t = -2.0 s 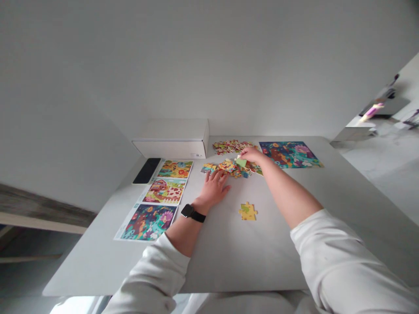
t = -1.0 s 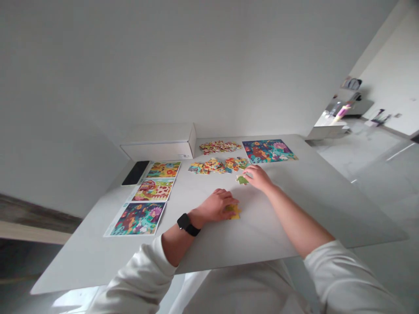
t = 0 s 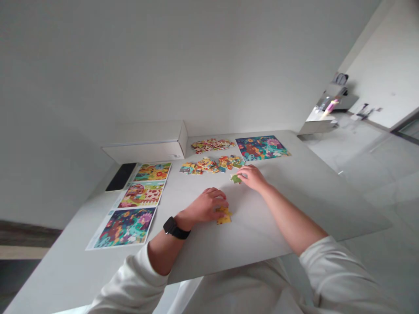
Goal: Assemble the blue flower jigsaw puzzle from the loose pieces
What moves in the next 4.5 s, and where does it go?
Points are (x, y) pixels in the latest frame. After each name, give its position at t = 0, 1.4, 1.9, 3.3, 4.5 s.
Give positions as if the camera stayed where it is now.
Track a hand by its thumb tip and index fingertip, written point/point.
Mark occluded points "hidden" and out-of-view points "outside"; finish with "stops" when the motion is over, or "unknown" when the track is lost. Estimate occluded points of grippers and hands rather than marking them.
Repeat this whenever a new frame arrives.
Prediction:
green and yellow puzzle piece: hidden (239, 164) (237, 165) (213, 169) (240, 148)
left hand: (226, 215)/(228, 207) (215, 190)/(220, 188) (216, 190)/(221, 190) (201, 174)/(207, 178) (204, 176)/(207, 179)
right hand: (239, 175)/(235, 176) (246, 159)/(244, 156) (239, 162)/(233, 157) (214, 167)/(214, 166) (242, 150)/(246, 149)

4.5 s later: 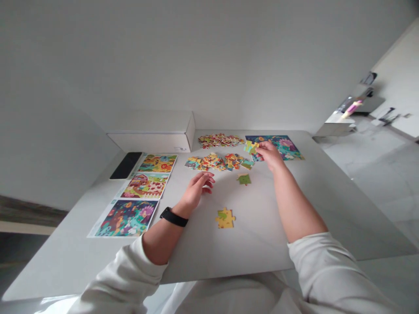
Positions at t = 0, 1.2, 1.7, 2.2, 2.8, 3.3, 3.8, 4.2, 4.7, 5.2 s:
green and yellow puzzle piece: (251, 147) (245, 165) (243, 166) hidden hidden hidden hidden hidden hidden hidden
left hand: (210, 174)/(212, 177) (208, 164)/(207, 161) (215, 161)/(218, 156) (207, 163)/(210, 160) (213, 166)/(215, 163) (209, 170)/(209, 161) (208, 169)/(210, 162) (204, 166)/(206, 161) (212, 162)/(211, 154) (213, 162)/(216, 151)
right hand: (253, 149)/(256, 148) (247, 159)/(246, 158) (243, 157)/(241, 157) (232, 167)/(228, 165) (226, 170)/(224, 168) (229, 169)/(226, 166) (229, 170)/(225, 165) (242, 160)/(234, 157) (243, 154)/(239, 154) (241, 156)/(237, 156)

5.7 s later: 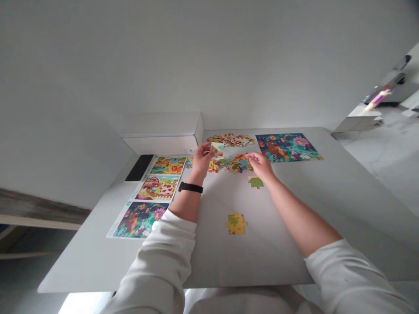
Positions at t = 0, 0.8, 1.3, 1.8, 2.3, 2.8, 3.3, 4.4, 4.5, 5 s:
olive green patterned puzzle piece: hidden (222, 162) (215, 149) hidden hidden hidden hidden hidden hidden hidden
blue and green puzzle piece: hidden hidden (228, 163) (228, 163) (230, 161) (236, 157) (243, 164) (243, 184) (242, 184) (246, 184)
left hand: (215, 152)/(212, 144) (222, 166)/(223, 156) (217, 154)/(216, 143) (225, 166)/(223, 158) (225, 160)/(225, 157) (232, 155)/(230, 154) (237, 171)/(240, 160) (240, 186)/(244, 181) (240, 186)/(245, 180) (245, 193)/(250, 185)
right hand: (247, 158)/(245, 157) (238, 171)/(234, 171) (236, 173)/(232, 171) (243, 168)/(240, 170) (253, 155)/(250, 152) (240, 161)/(241, 155) (247, 164)/(246, 156) (256, 180)/(251, 180) stops

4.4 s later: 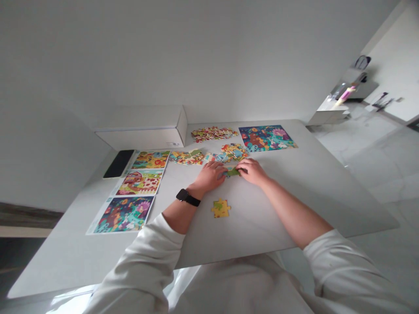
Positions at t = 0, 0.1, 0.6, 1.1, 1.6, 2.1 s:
left hand: (224, 176)/(228, 171) (224, 176)/(228, 171) (229, 182)/(234, 174) (226, 175)/(230, 172) (197, 160)/(196, 150) (179, 159)/(178, 150)
right hand: (239, 170)/(234, 170) (239, 170)/(235, 170) (237, 171)/(233, 170) (235, 175)/(229, 174) (241, 168)/(234, 164) (244, 166)/(237, 159)

